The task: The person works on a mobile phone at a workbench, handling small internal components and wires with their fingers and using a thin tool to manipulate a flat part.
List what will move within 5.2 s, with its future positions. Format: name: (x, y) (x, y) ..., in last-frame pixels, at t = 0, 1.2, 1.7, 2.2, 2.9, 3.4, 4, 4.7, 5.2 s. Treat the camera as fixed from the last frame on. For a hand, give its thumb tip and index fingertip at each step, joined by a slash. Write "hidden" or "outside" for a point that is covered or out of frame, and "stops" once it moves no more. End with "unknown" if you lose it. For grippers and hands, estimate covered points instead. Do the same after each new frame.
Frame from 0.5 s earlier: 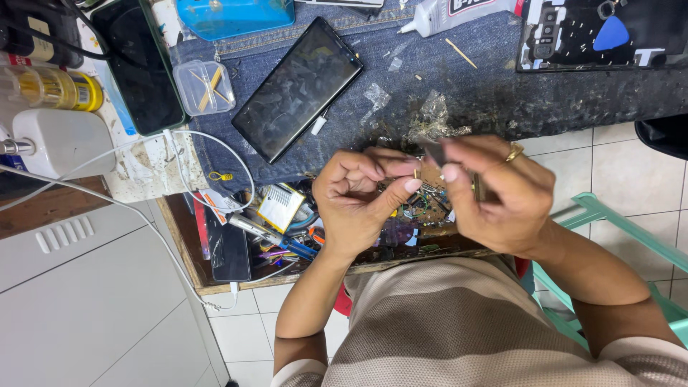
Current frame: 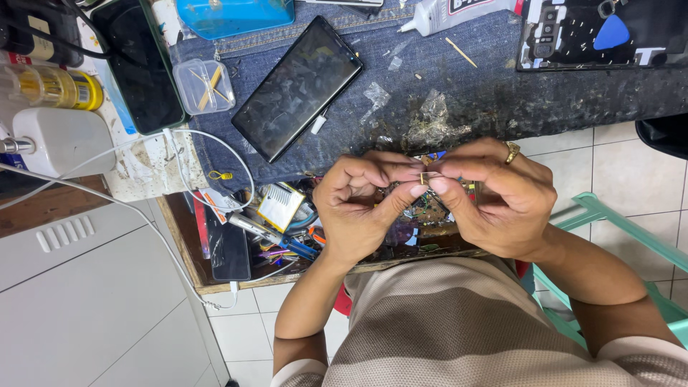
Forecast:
flat metal cutter blade: (436, 175) (430, 185) (432, 184) (419, 179) (427, 128) (447, 114) (447, 107) (434, 91) (434, 84)
tiny yellowish stick piece: (423, 178) (426, 189) (422, 188) hidden hidden (415, 156) hidden hidden hidden
left hand: (415, 189)/(385, 178) (419, 194)/(389, 180) (413, 194)/(384, 179) (405, 198)/(378, 186) (390, 176)/(375, 173) (397, 172)/(380, 166) (402, 169)/(385, 163) (404, 142)/(382, 142) (399, 142)/(380, 142)
right hand: (432, 177)/(445, 165) (433, 183)/(439, 173) (433, 188)/(440, 176) (440, 195)/(438, 184) (428, 140)/(419, 126) (454, 127)/(446, 117) (453, 105)/(442, 97) (443, 102)/(436, 90) (440, 117)/(429, 107)

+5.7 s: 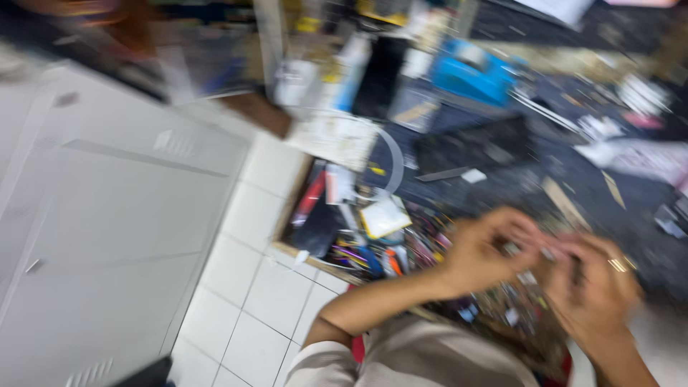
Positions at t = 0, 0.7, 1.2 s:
left hand: (539, 252)/(533, 233) (593, 269)/(590, 260) (588, 268)/(586, 263)
right hand: (560, 250)/(565, 249) (599, 270)/(608, 271) (591, 273)/(606, 272)

